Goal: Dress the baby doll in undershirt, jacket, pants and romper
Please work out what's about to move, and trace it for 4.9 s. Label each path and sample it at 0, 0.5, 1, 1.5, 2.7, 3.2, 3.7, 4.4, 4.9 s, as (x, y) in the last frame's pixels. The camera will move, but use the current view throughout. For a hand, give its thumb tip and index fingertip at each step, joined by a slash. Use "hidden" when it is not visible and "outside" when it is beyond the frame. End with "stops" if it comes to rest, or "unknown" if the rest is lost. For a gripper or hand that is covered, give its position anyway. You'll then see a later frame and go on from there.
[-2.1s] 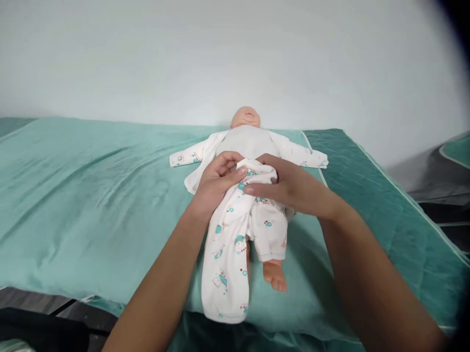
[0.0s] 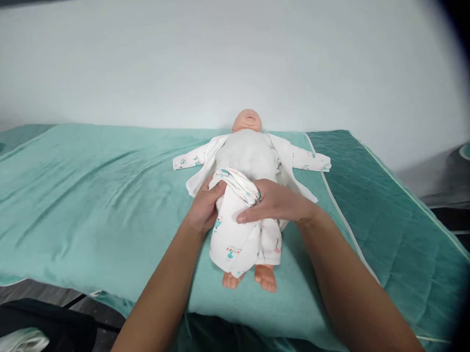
white printed baby pants: (242, 225) (247, 214) (239, 241) (253, 260) (246, 275) (236, 247) (241, 228) (234, 240) (236, 238)
left hand: (229, 179)/(235, 173) (241, 195)/(242, 181) (219, 212)/(235, 206) (250, 298)/(249, 261) (216, 266)/(224, 257) (215, 216)/(218, 213) (219, 195)/(220, 189) (208, 235)/(206, 244) (211, 230)/(211, 238)
right hand: (238, 219)/(229, 205) (240, 187)/(233, 171) (238, 221)/(227, 203) (242, 236)/(242, 229) (240, 271)/(240, 247) (241, 254)/(246, 240) (244, 219)/(248, 219) (238, 238)/(247, 235) (238, 238)/(241, 222)

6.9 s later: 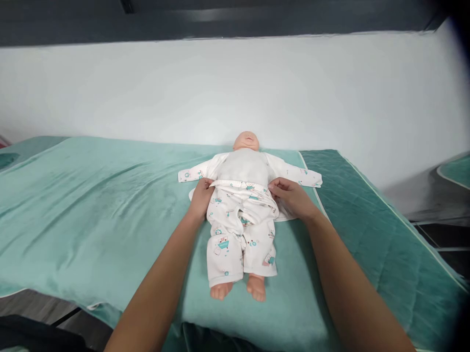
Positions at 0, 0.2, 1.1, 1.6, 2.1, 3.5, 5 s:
left hand: (218, 189)/(216, 186) (221, 191)/(219, 187) (221, 192)/(220, 192) (225, 188)/(218, 188) (223, 173)/(217, 176) (225, 184)/(222, 180) (226, 180)/(230, 178)
right hand: (269, 186)/(271, 191) (269, 190)/(271, 193) (276, 180)/(279, 186) (266, 190)/(271, 192) (270, 172)/(276, 177) (270, 191)/(270, 187) (267, 186)/(265, 178)

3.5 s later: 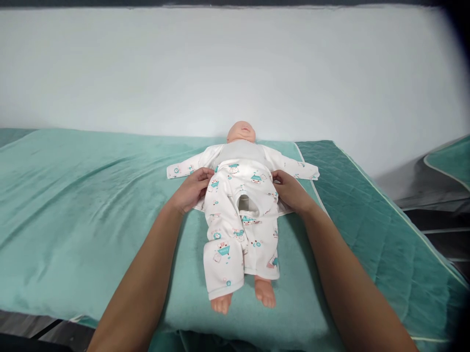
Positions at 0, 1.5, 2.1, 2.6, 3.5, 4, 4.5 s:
left hand: (218, 180)/(215, 176) (219, 175)/(223, 173) (224, 176)/(226, 174) (218, 176)/(217, 170) (222, 172)/(225, 165) (214, 167)/(216, 169) (222, 167)/(225, 167)
right hand: (266, 185)/(267, 181) (264, 180)/(261, 172) (265, 176)/(261, 172) (268, 176)/(263, 173) (266, 172)/(264, 166) (265, 172)/(267, 169) (261, 158)/(262, 157)

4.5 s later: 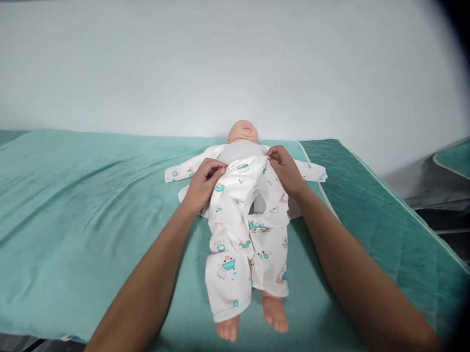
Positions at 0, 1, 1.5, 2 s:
white printed baby pants: (248, 231) (247, 233) (247, 223) (246, 221)
left hand: (224, 169)/(227, 169) (221, 166)/(214, 167) (222, 151)/(217, 153) (226, 151)/(223, 151)
right hand: (266, 159)/(267, 158) (261, 164)/(266, 166) (259, 148)/(264, 155) (257, 148)/(260, 152)

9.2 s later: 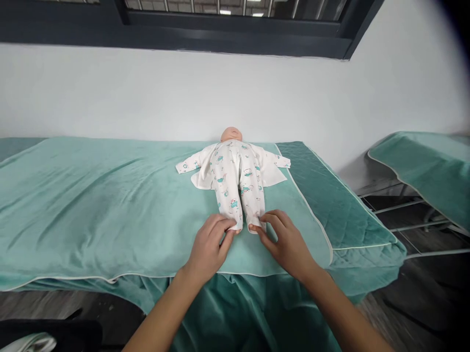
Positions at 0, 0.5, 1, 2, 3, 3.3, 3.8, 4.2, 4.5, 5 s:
white printed baby jacket: (207, 164) (207, 164) (208, 161) (206, 161) (206, 167) (205, 168) (204, 166) (204, 165) (207, 164) (222, 158)
left hand: (231, 230)/(237, 226) (213, 211)/(217, 206) (219, 188)/(222, 188) (227, 186)/(225, 184) (199, 185)/(199, 183) (196, 185)/(194, 187) (190, 182)/(187, 185) (197, 185)/(194, 186) (198, 184)/(198, 177) (216, 179)/(227, 169)
right hand: (258, 231)/(257, 223) (260, 213)/(257, 213) (254, 190)/(249, 186) (246, 193)/(242, 187) (276, 182)/(276, 178) (279, 181)/(282, 183) (291, 172)/(288, 173) (280, 167)/(282, 163) (248, 181)/(233, 174) (253, 183)/(247, 182)

